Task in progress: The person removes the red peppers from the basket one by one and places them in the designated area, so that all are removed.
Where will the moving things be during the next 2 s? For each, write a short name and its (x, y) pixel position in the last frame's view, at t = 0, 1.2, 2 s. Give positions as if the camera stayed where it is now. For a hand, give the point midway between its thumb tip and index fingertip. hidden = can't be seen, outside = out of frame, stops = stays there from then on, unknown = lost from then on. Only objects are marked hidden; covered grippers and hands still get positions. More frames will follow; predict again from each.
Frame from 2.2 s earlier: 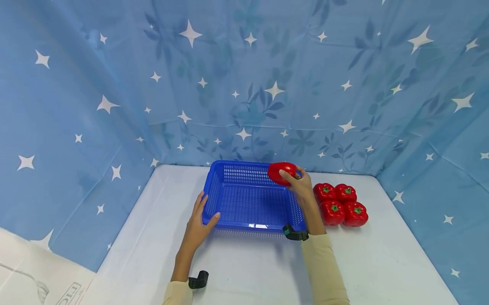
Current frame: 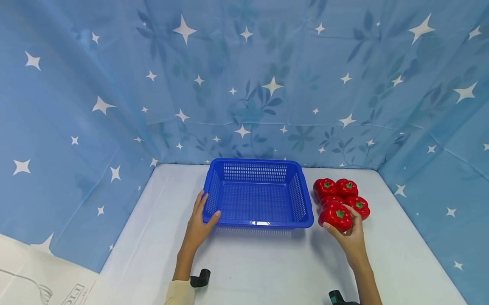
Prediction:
red bell pepper: (336, 218) (343, 231) (341, 230)
right hand: (340, 214) (349, 231) unknown

